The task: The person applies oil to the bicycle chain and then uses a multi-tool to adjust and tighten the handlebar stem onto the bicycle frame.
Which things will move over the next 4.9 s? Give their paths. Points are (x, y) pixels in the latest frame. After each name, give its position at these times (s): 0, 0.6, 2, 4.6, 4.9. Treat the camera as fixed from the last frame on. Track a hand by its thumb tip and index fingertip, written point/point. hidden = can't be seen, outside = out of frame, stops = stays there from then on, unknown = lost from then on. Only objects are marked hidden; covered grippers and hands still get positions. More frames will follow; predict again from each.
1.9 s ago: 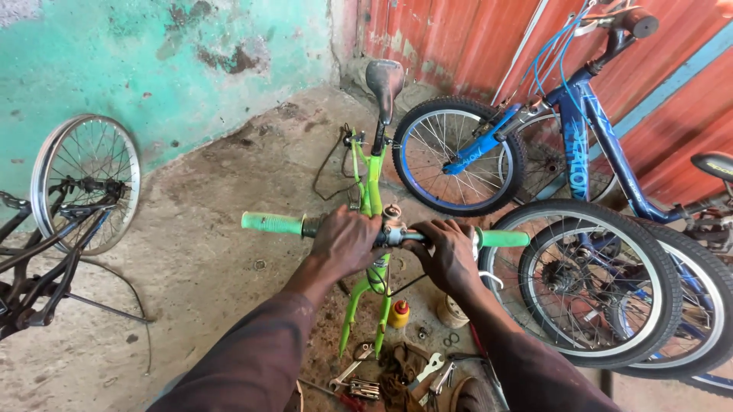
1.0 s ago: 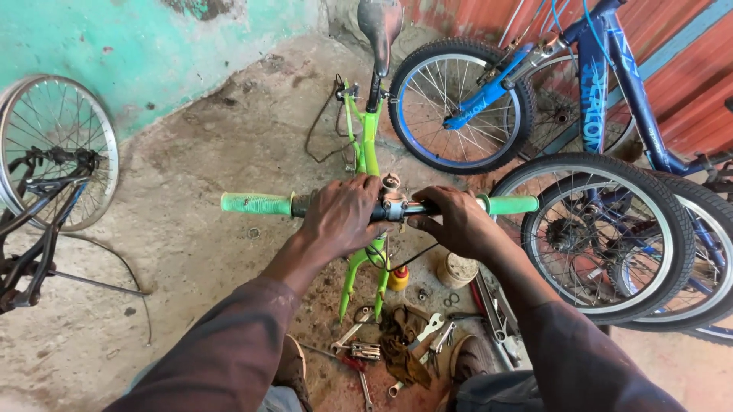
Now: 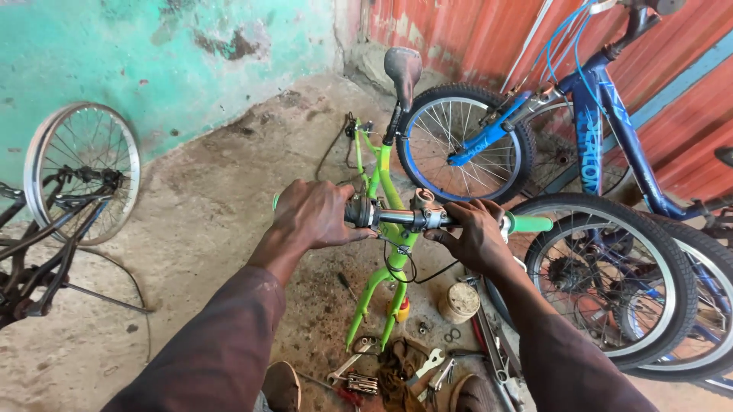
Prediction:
lime green bicycle frame with handlebar: (395, 220) (370, 215) (364, 214) (341, 214) (328, 209)
folding multi-tool: (362, 383) (362, 383) (362, 383) (390, 354) (412, 283)
left hand: (369, 232)/(341, 199) (314, 243)/(285, 221) (325, 216)/(288, 193) (364, 235)/(343, 223) (357, 222)/(329, 221)
right hand: (420, 239)/(444, 227) (376, 229)/(395, 210) (370, 226)/(391, 211) (409, 326)/(405, 329) (431, 270)/(420, 249)

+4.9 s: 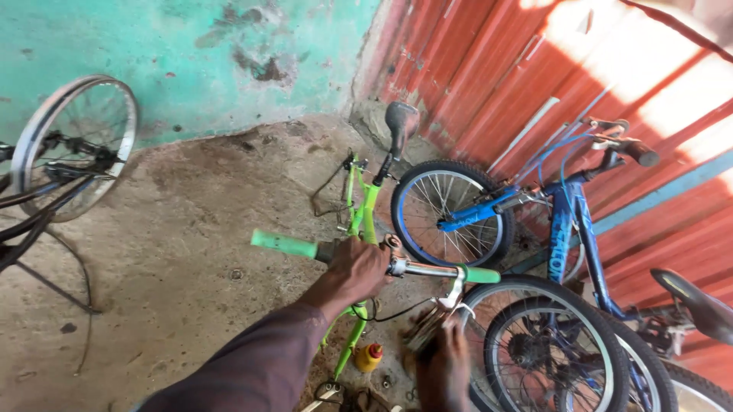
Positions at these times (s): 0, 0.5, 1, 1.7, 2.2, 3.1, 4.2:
folding multi-tool: (426, 330) (418, 233) (414, 234) (407, 232) (414, 236) (411, 238) (420, 232)
left hand: (386, 264)/(363, 257) (383, 268)/(373, 256) (396, 275)/(384, 255) (397, 275)/(391, 249) (392, 273)/(386, 255) (399, 278)/(379, 273) (397, 279)/(377, 262)
right hand: (448, 320)/(436, 300) (410, 234)/(411, 228) (409, 236)/(409, 236) (409, 234)/(416, 235) (412, 237)/(415, 237) (403, 242)/(407, 235) (439, 226)/(434, 232)

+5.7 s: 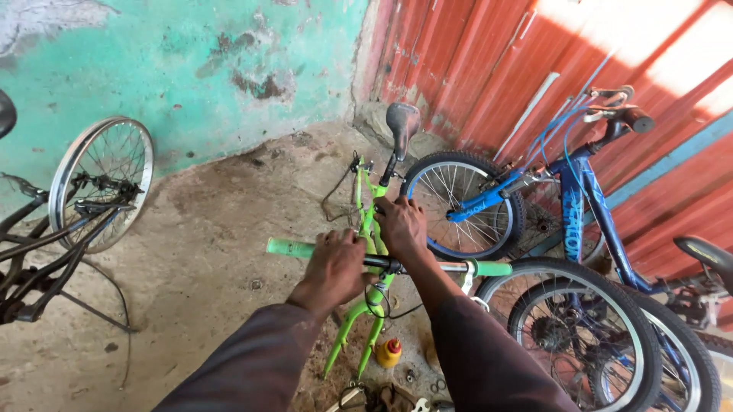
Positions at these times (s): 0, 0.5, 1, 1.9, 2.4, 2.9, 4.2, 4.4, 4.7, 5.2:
lime green bicycle frame with handlebar: (376, 252) (376, 258) (376, 251) (376, 252) (374, 257) (375, 254) (380, 253) (381, 262) stops
folding multi-tool: (387, 208) (386, 235) (419, 239) (402, 209) (425, 215) (416, 205) (421, 203) (419, 201) (416, 208) (410, 211)
left hand: (374, 279)/(357, 251) (368, 273)/(353, 252) (369, 270)/(355, 251) (370, 274)/(358, 251) (361, 276)/(352, 251) (365, 276)/(356, 251) (377, 270)/(361, 250) (394, 234)/(383, 213) (407, 233)/(403, 218) (394, 226)/(393, 212)
right hand: (372, 213)/(374, 205) (374, 245)/(367, 235) (401, 252)/(413, 223) (372, 226)/(399, 199) (412, 213)/(416, 206) (398, 210)/(405, 199) (410, 197)/(421, 191) (412, 198)/(415, 196) (426, 200)/(419, 188) (402, 205)/(420, 198)

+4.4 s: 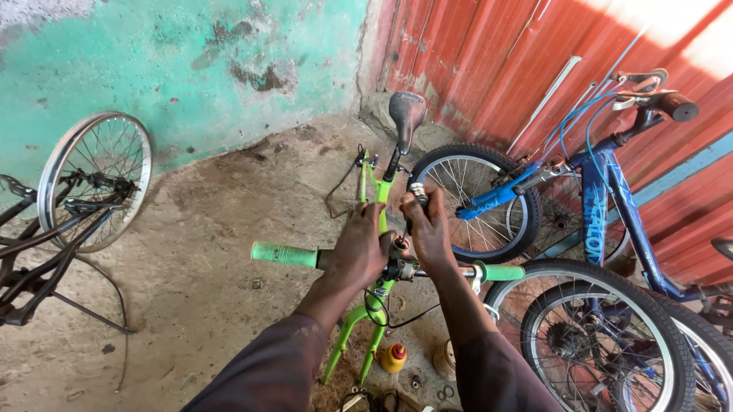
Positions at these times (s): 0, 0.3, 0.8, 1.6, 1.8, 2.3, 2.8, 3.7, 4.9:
brown rag: (394, 411) (394, 411) (394, 411) (394, 411) (394, 411) (394, 411) (394, 411) (385, 410) (389, 291)
left hand: (392, 234)/(379, 211) (405, 233)/(402, 216) (393, 224)/(392, 209) (402, 245)/(397, 237) (376, 203)/(388, 220) (385, 226)/(377, 206) (407, 255)/(416, 235) (412, 235)/(420, 231) (412, 239)/(401, 188)
right hand: (410, 195)/(414, 193) (426, 197)/(419, 184) (400, 202)/(420, 195) (413, 204)/(416, 198) (423, 198)/(412, 187) (441, 198)/(423, 201) (546, 236)/(534, 233) (389, 407)/(390, 404) (405, 239)/(410, 237)

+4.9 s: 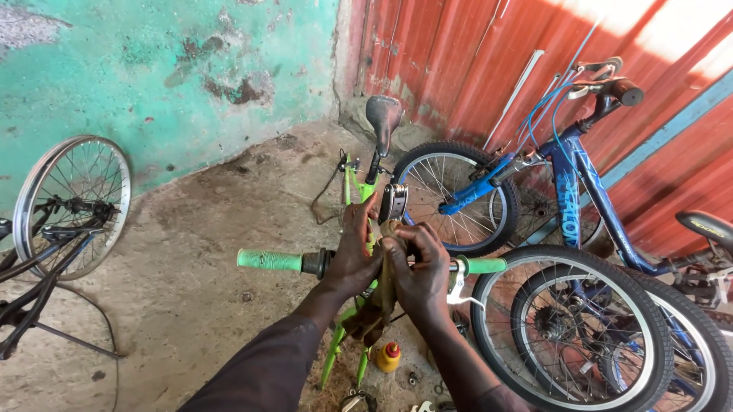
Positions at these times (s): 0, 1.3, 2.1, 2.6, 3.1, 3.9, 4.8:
lime green bicycle frame with handlebar: (364, 263) (384, 262) (361, 265) (365, 276) (375, 268) (390, 262) (401, 257)
folding multi-tool: (393, 203) (404, 200) (386, 202) (392, 213) (398, 224) (414, 198) (413, 201)
brown rag: (378, 292) (377, 289) (370, 402) stops
left hand: (391, 238)/(377, 189) (390, 263)/(368, 187) (381, 231)/(371, 207) (375, 238)/(376, 232) (392, 233)/(388, 229) (406, 239)/(385, 217) (397, 241)/(387, 223)
right hand: (383, 239)/(388, 236) (391, 246)/(385, 224) (380, 222)/(398, 207) unknown

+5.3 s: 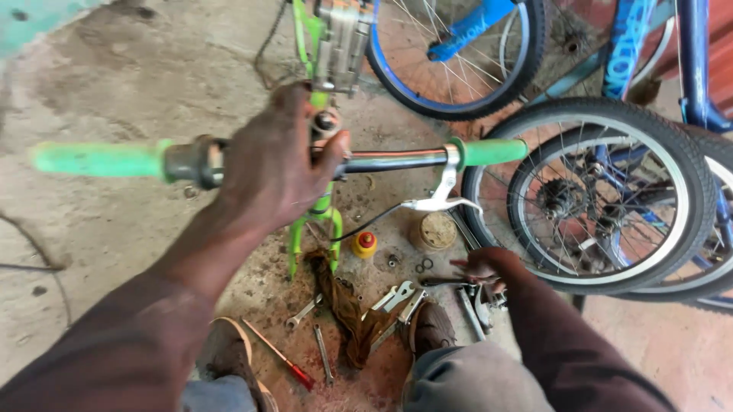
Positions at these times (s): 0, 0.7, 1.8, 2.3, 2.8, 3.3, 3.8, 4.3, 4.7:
lime green bicycle frame with handlebar: (318, 166) (280, 181) (300, 186) (313, 180) (325, 176) (318, 181) (321, 181) (327, 183) (316, 175)
folding multi-tool: (341, 46) (332, 72) (344, 83) (318, 78) (339, 68) (334, 77) (325, 73) (433, 5) (485, 114)
red-handled pliers: (472, 268) (323, 371) hidden hidden hidden hidden hidden hidden hidden
left hand: (336, 128)/(303, 104) (337, 147)/(307, 114) (318, 141)/(317, 97) (312, 114)/(314, 92) (345, 146)/(343, 144) (337, 146)/(341, 138) (331, 134)/(341, 133) (344, 146)/(351, 142) (333, 139)/(326, 131)
right hand: (467, 271)/(462, 266) (344, 359)/(349, 348) (354, 109)/(392, 13) (334, 73)/(336, 27) (305, 75)/(341, 41) (335, 56)/(334, 21) (334, 75)/(317, 27) outside (547, 79)/(482, 96)

